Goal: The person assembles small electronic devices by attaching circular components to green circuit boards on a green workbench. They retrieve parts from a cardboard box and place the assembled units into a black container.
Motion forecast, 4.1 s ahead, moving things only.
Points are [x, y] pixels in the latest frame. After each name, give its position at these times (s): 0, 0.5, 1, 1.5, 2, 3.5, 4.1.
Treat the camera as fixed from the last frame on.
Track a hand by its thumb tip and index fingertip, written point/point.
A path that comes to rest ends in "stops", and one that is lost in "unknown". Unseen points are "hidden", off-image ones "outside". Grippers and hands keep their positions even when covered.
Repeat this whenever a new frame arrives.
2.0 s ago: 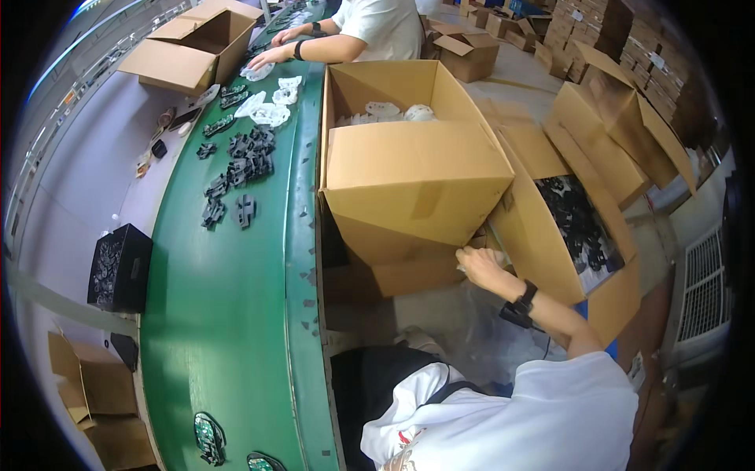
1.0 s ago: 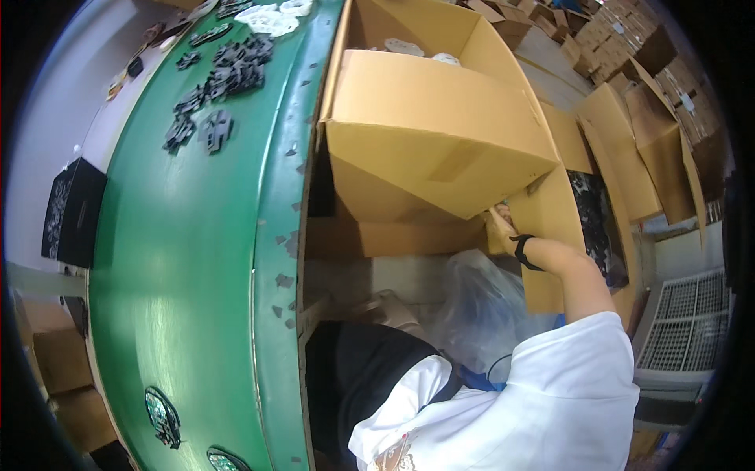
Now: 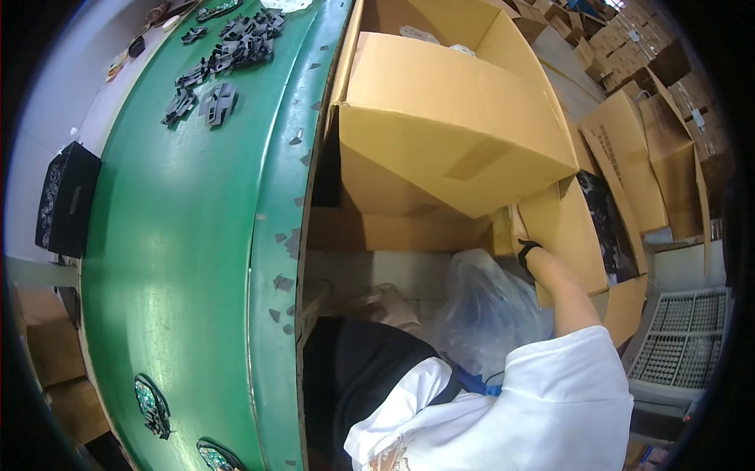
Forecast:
open cardboard box of black parts: [593, 226] [599, 226] [590, 228] [586, 227] hidden [604, 235] [597, 266]
black mouse base with green circuit board: [221, 457] [221, 457] [221, 457] [222, 460] [232, 469] hidden [223, 464]
left hand: outside/[236, 470] outside/[236, 466] outside/[236, 465] outside/[244, 466] outside/[251, 466] outside outside
right hand: [517, 251]/[514, 239] [524, 259]/[521, 241] [509, 248]/[517, 225] [517, 240]/[523, 232] [502, 226]/[508, 213] [571, 252]/[579, 248] [579, 297]/[583, 293]

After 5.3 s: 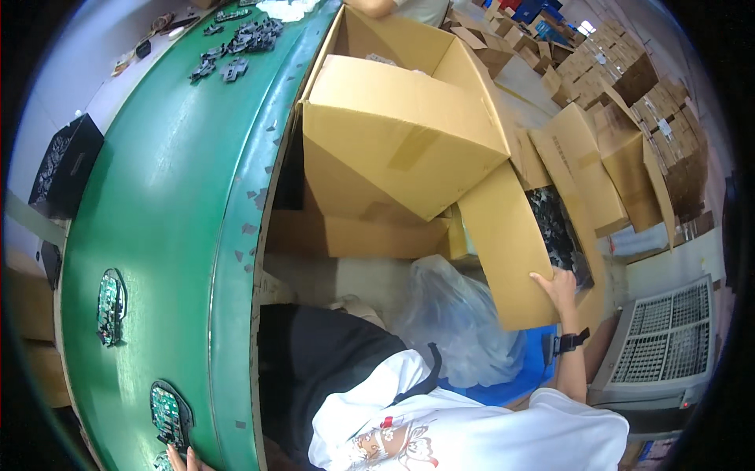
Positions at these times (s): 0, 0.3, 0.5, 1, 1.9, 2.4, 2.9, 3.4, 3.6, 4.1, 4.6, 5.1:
open cardboard box of black parts: [540, 235] [533, 233] [543, 269] hidden hidden hidden hidden hidden hidden hidden hidden hidden
black mouse base with green circuit board: [111, 306] [111, 306] [111, 306] [111, 306] [111, 306] [111, 306] [111, 306] [111, 306] [111, 306] [141, 298] [175, 418] [183, 418]
black mouse base with green circuit board: [170, 414] [169, 416] [174, 414] [180, 420] [115, 431] [115, 431] [115, 431] [115, 431] [115, 431] [125, 441] [137, 429] [137, 429]
black mouse base with green circuit board: [164, 463] [164, 463] [164, 463] [164, 463] [164, 463] [164, 463] [164, 463] [177, 450] [179, 447] outside [177, 465] [177, 465]
handful of black and silver scroll wheels: hidden hidden hidden hidden hidden [53, 153] [35, 278] [90, 405] [83, 410] [77, 402] stops
left hand: [195, 464]/[188, 450] [204, 465]/[190, 451] [213, 456]/[190, 445] [217, 450]/[196, 439] unknown
right hand: [530, 278]/[544, 273] [519, 264]/[535, 249] [407, 284]/[409, 258] [52, 188]/[55, 170] [85, 186]/[74, 187] [63, 163]/[63, 151] [61, 268]/[58, 255] [128, 393]/[106, 384] [122, 379]/[95, 375] [155, 292]/[127, 294] [166, 407]/[140, 393] [149, 391]/[134, 385]

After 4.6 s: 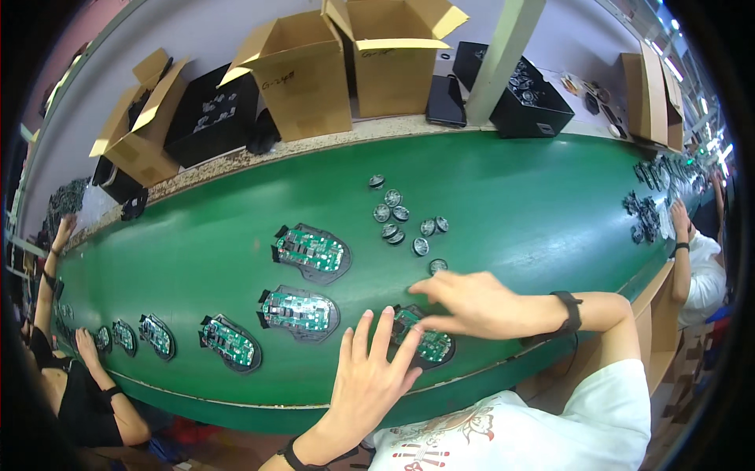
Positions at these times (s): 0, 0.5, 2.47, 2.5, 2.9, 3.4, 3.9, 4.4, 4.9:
black mouse base with green circuit board: [423, 336] [407, 331] [415, 319] [416, 317] [412, 319] [419, 321] stops
black and silver scroll wheel: [439, 267] [436, 283] [402, 313] [403, 312] [395, 311] [401, 314] stops
left hand: [414, 373]/[422, 329] [399, 363]/[422, 334] [405, 369]/[414, 337] [405, 369]/[414, 337] [403, 369]/[413, 335] [380, 372]/[389, 322] [387, 362]/[417, 324] [389, 365]/[424, 332] [388, 362]/[425, 329]
right hand: [428, 322]/[418, 281] [438, 299]/[428, 275] [426, 329]/[407, 304] [428, 331]/[409, 306] [422, 330]/[397, 302] [453, 332]/[438, 317] [435, 347]/[439, 339] [445, 342]/[445, 334] [453, 343]/[447, 328]

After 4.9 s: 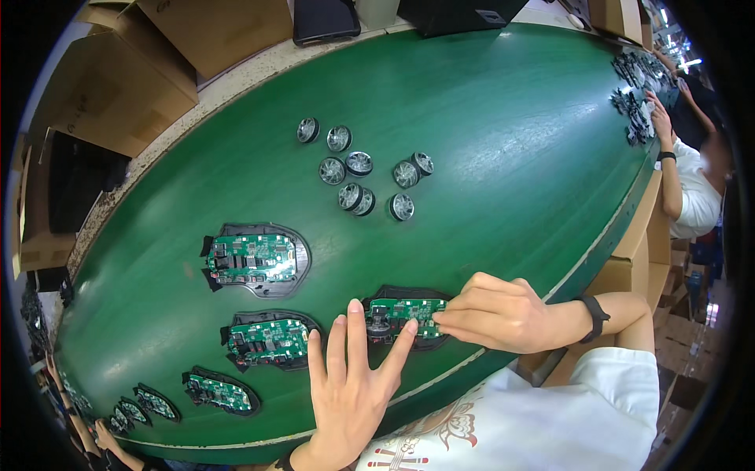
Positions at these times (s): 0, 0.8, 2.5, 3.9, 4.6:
black mouse base with green circuit board: [407, 317] [449, 298] [542, 125] stops
black mouse base with green circuit board: [271, 339] [271, 339] [271, 339] [339, 351] [336, 348]
black and silver scroll wheel: [379, 321] [422, 300] [532, 107] stops
black and silver scroll wheel: [401, 207] [401, 207] [418, 202] [325, 334] [320, 329]
left hand: [380, 360]/[413, 320] [334, 392]/[330, 365] unknown
right hand: [451, 326]/[441, 315] [481, 331]/[475, 304] [438, 274]/[423, 247] [325, 358]/[306, 335] [342, 351]/[299, 332]

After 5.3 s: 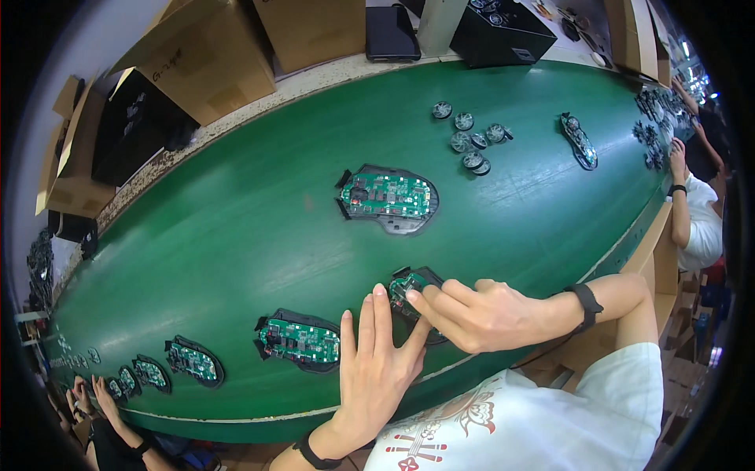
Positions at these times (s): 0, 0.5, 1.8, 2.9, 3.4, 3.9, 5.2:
black mouse base with green circuit board: [388, 198] [388, 198] [388, 198] [388, 198] [388, 198] [388, 198] [408, 193]
black mouse base with green circuit board: [421, 304] [427, 302] [429, 296] [423, 309] [475, 268] [548, 131] [527, 109]
black mouse base with green circuit board: [300, 339] [300, 339] [300, 339] [300, 339] [303, 329] [306, 325] [277, 295]
black and silver scroll wheel: [406, 299] [409, 297] [414, 292] [404, 302] [458, 257] [540, 111] [520, 91]
left hand: [411, 347]/[420, 316] [411, 343]/[427, 306] [389, 357]/[399, 308] [380, 365]/[405, 321] [331, 357]/[327, 315] [332, 353]/[332, 314] [420, 247]/[421, 198]
right hand: [447, 308]/[413, 285] [454, 313]/[423, 288] [462, 307]/[440, 287] [445, 340]/[440, 321] [481, 306]/[490, 275] [544, 158]/[558, 136] [447, 156]/[441, 119]

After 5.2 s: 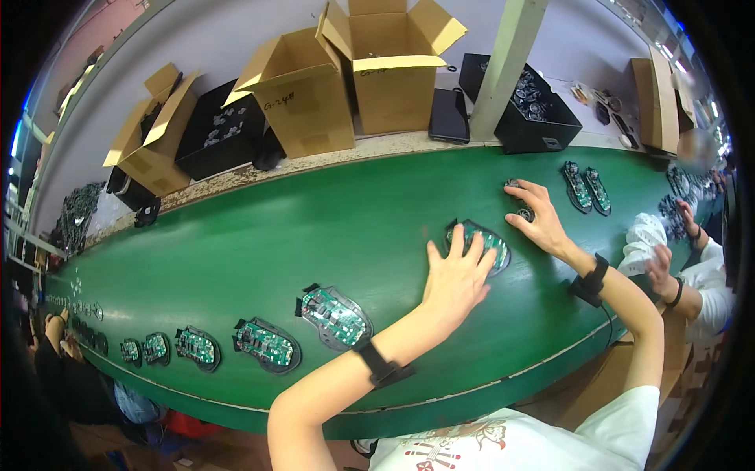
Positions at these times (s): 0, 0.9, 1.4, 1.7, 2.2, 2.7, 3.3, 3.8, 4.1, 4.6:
black mouse base with green circuit board: [479, 246] [422, 343] [425, 342] [427, 340] [431, 338] [436, 335] [438, 335] [450, 330] stops
handful of black and silver scroll wheels: [520, 203] [433, 259] [448, 262] [456, 264] stops
black and silver scroll wheel: hidden [405, 232] [417, 270] [419, 325] [422, 328] [426, 326] [426, 330] [427, 336] stops
left hand: [482, 294]/[490, 251] [415, 385]/[429, 363] [401, 381]/[428, 350] [404, 377]/[433, 346] [417, 384]/[434, 349] [420, 374]/[437, 344] [415, 383]/[437, 349] [412, 371]/[445, 346] [412, 367]/[448, 343] [414, 372]/[451, 342]
right hand: [510, 222]/[509, 191] [416, 256]/[406, 228] [436, 287]/[419, 279] [448, 338]/[420, 319] [439, 338]/[425, 316] [446, 340]/[425, 312] [452, 345]/[433, 317] [471, 363]/[471, 350] [463, 363]/[469, 357] [471, 358]/[479, 356]

